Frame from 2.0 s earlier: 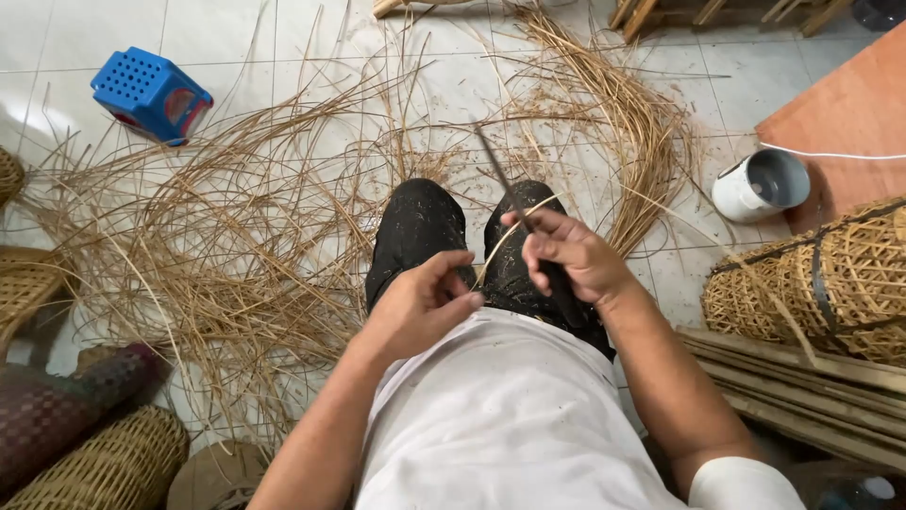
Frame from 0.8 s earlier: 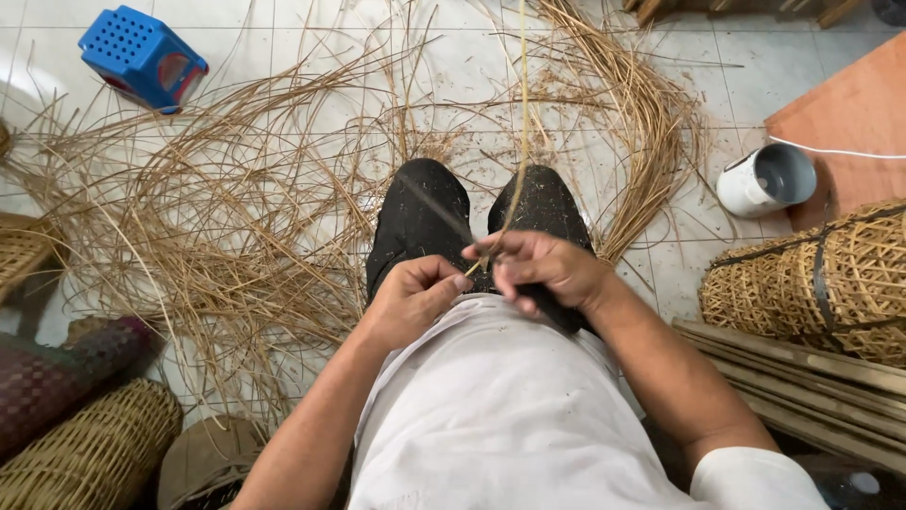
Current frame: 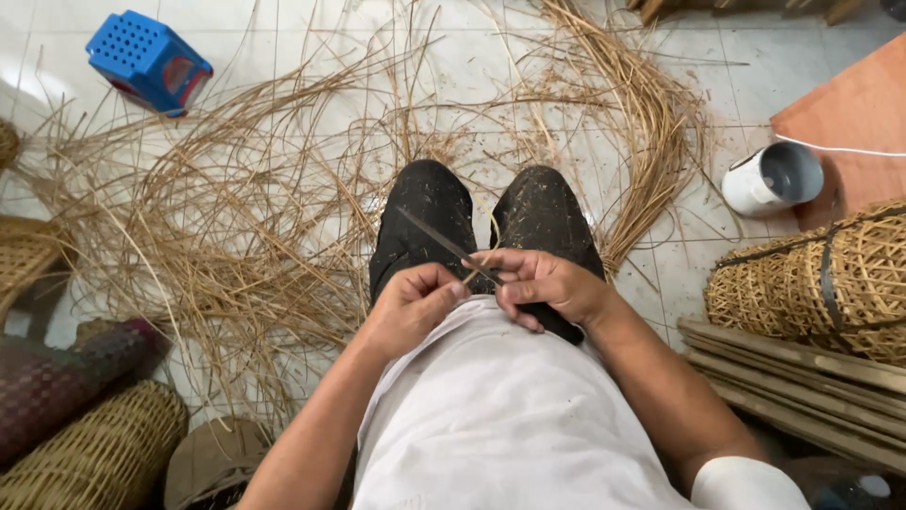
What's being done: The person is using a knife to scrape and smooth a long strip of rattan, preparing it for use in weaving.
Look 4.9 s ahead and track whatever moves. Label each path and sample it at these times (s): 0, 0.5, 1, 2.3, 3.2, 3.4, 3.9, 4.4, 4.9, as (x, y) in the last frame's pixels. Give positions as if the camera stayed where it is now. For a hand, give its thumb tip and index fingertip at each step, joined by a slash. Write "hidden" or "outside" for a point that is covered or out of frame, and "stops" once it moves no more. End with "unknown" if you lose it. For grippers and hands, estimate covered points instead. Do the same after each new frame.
long knife with black handle: (488, 275) (488, 273) (489, 263) (486, 261) (471, 258) (471, 263) (478, 271) (546, 261) (544, 257)
long thin rattan strip: (484, 265) (484, 259) (497, 222) (507, 219) (500, 225) (505, 215) (507, 217) (474, 257) (468, 245)
left hand: (462, 291)/(465, 296) (466, 282)/(472, 283) (448, 284)/(458, 290) (491, 272)/(502, 273) (479, 269)/(488, 270) (478, 275)/(490, 253) (482, 282)/(496, 267) (462, 286)/(475, 255) (439, 297)/(451, 273)
right hand: (507, 292)/(476, 261) (513, 295)/(478, 262) (502, 280)/(465, 244) (491, 278)/(467, 234) (477, 282)/(488, 241) (477, 287)/(493, 246) (490, 292)/(480, 255) (545, 251)/(515, 219) (545, 252)/(506, 224)

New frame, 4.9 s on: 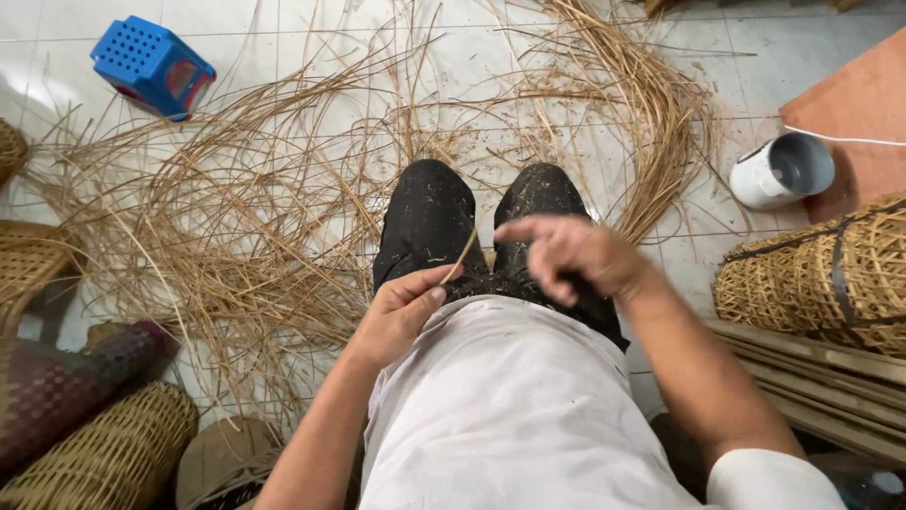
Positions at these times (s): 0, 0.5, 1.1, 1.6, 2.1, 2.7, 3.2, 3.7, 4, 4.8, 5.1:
long knife with black handle: (545, 255) (582, 225) (547, 246) (553, 240) (577, 189) (558, 202) (566, 226) (492, 264) (486, 269) (479, 278) (487, 266)
long thin rattan strip: (469, 245) (474, 226) (502, 219) (507, 218) (510, 207) (507, 212) (500, 217) (517, 209) (521, 210) stops
left hand: (440, 298)/(452, 273) (428, 292)/(443, 272) (444, 277)/(462, 276) (452, 290)/(456, 293) (428, 304)/(438, 307) (431, 306)/(439, 310) (444, 289)/(453, 290) (458, 282)/(466, 286) (461, 283)/(470, 287) (471, 276)/(481, 283) (475, 281)/(482, 277)
right hand: (545, 250)/(506, 223) (576, 197)/(542, 202) (536, 231)/(508, 195) (536, 224)/(507, 193) (579, 188)/(556, 160) (552, 211)/(522, 175) (553, 212)/(522, 182) (503, 273)/(468, 240) (507, 276)/(477, 243) (498, 298)/(464, 259) (504, 285)/(477, 246)

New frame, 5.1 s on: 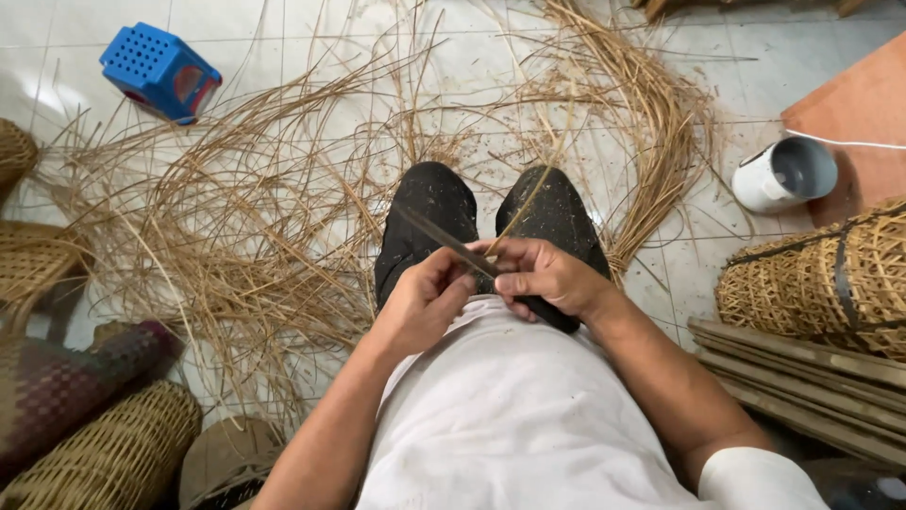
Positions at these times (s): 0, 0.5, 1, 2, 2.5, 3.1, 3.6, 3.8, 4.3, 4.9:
long knife with black handle: (484, 266) (477, 267) (496, 242) (473, 269) (562, 197) (478, 277) (511, 252) (510, 250) (538, 239) (518, 238)
long thin rattan strip: (520, 213) (510, 210) (509, 198) (511, 210) (506, 214) (514, 209) (502, 205) (479, 235) (498, 221) (518, 202)
left hand: (472, 281)/(479, 277) (487, 276)/(492, 281) (467, 272)/(483, 261) (490, 271)/(496, 272) (434, 291)/(447, 291) (457, 278)/(465, 284) (452, 281)/(465, 280) (449, 279)/(461, 278) (455, 281)/(463, 279) (461, 281)/(469, 286)
right hand: (501, 285)/(474, 247) (492, 290)/(472, 236) (505, 266)/(488, 217) (487, 291)/(464, 235) (556, 191)/(534, 157) (488, 291)/(458, 252) (503, 248)/(474, 223) (503, 257)/(473, 222) (529, 228)/(497, 192) (514, 247)/(484, 210)

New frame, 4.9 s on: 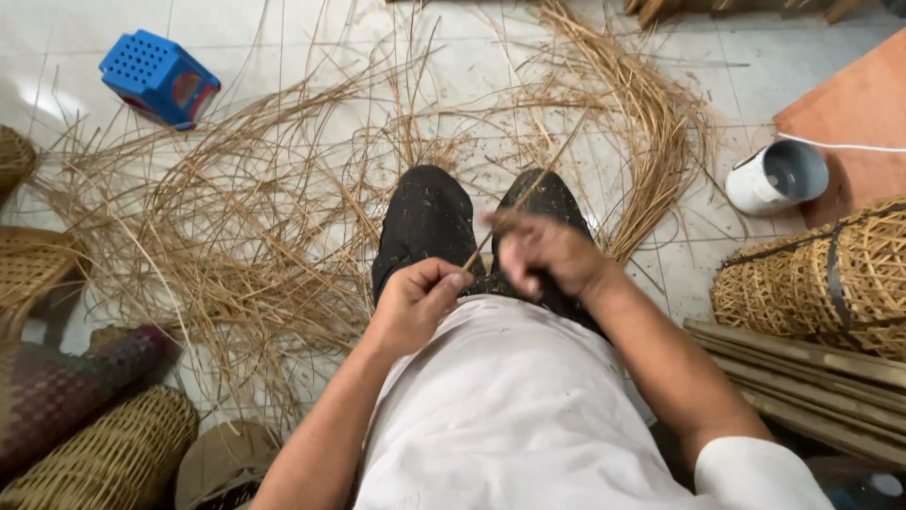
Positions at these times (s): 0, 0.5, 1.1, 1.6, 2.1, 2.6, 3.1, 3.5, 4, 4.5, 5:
long knife with black handle: (517, 241) (474, 290) (476, 281) (545, 215) (478, 272) (527, 238) (490, 253) (481, 268) (472, 268) (472, 262) (476, 269)
long thin rattan strip: (517, 205) (506, 220) (513, 212) (515, 204) (511, 210) (497, 217) (504, 209) (501, 210) (487, 210) stops
left hand: (460, 283)/(468, 288) (463, 285)/(470, 287) (454, 283)/(457, 280) (446, 288)/(459, 291) (456, 275)/(465, 284) (456, 276)/(467, 277) (462, 273)/(473, 277) (455, 278)/(472, 276) (468, 269)/(476, 271) (462, 269)/(463, 277) (464, 272)/(465, 278)
right hand: (512, 249)/(483, 212) (490, 306)/(456, 260) (494, 297)/(462, 254) (540, 221)/(517, 176) (499, 296)/(460, 251) (521, 236)/(490, 200) (504, 274)/(478, 224) (495, 285)/(471, 238) (484, 288)/(470, 228) (480, 282)/(472, 228) (488, 288)/(471, 243)

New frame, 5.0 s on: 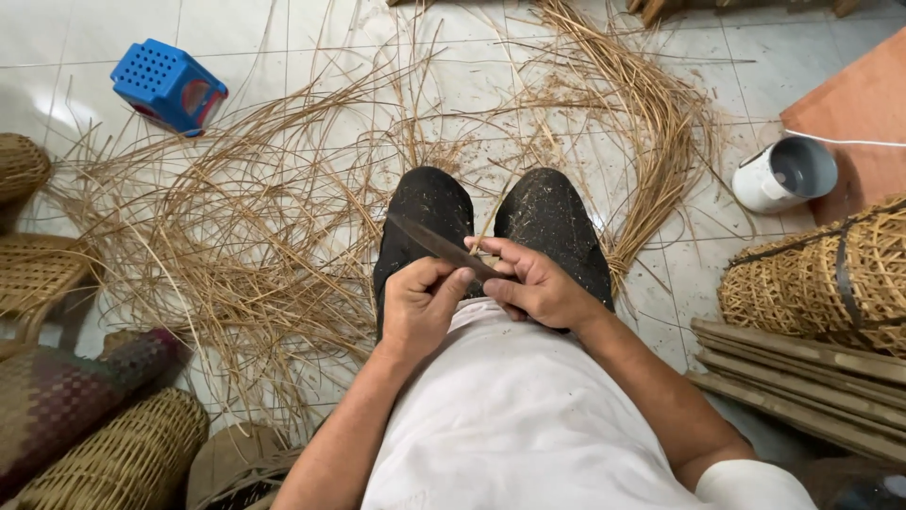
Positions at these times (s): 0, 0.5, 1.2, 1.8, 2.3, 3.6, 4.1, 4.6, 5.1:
long knife with black handle: (478, 269) (483, 273) (499, 241) (559, 238) (497, 281) (521, 268) (501, 251) (529, 262) (499, 278)
long thin rattan strip: (490, 215) (491, 211) (514, 206) (524, 208) (529, 222) (518, 207) (521, 210) (517, 210) (513, 217)
left hand: (466, 273)/(467, 279) (445, 265)/(459, 262) (465, 264)/(473, 250) (459, 279)/(464, 279) (472, 287)/(475, 285) (458, 281)/(466, 286) (464, 281)/(471, 275) (471, 291)/(478, 283) (465, 286)/(475, 273)
right hand: (491, 288)/(473, 244) (495, 294)/(488, 226) (513, 257)/(489, 217) (550, 237)/(524, 187) (514, 294)/(484, 254) (522, 274)/(485, 225) (514, 265)/(484, 232) (525, 261)/(493, 218) (516, 293)/(478, 243)

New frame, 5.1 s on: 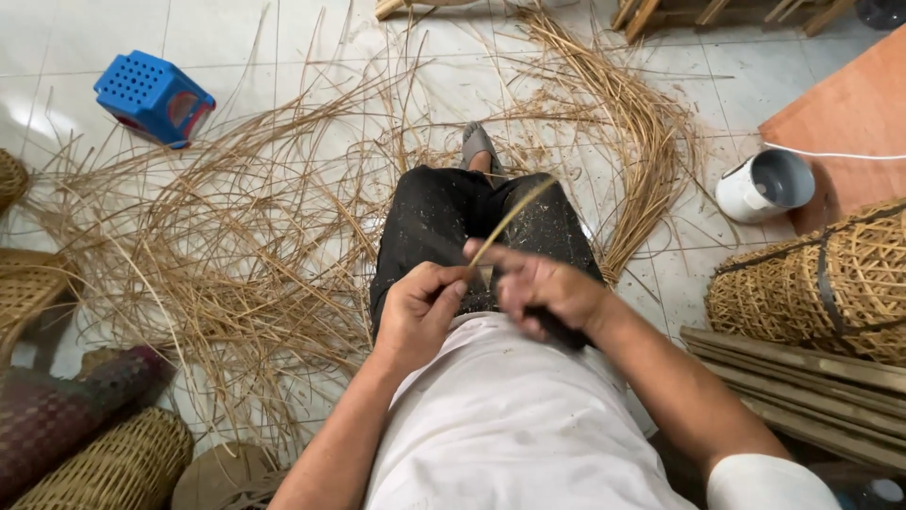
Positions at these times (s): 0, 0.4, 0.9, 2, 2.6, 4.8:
long knife with black handle: (493, 280) (572, 198) (677, 132) (549, 283) (535, 267) (625, 200)
long thin rattan strip: (507, 220) (522, 245) (494, 193) (523, 311) (541, 238) (501, 204)
left hand: (460, 287)/(470, 275) (432, 322)/(446, 314) (240, 351)/(235, 350) (510, 313)/(520, 300) (491, 282)/(495, 275) unknown
right hand: (510, 295)/(472, 245) (584, 203)/(545, 193) (674, 145)/(646, 130) (554, 330)/(527, 317) (521, 267)/(512, 244) (612, 168)/(619, 167)

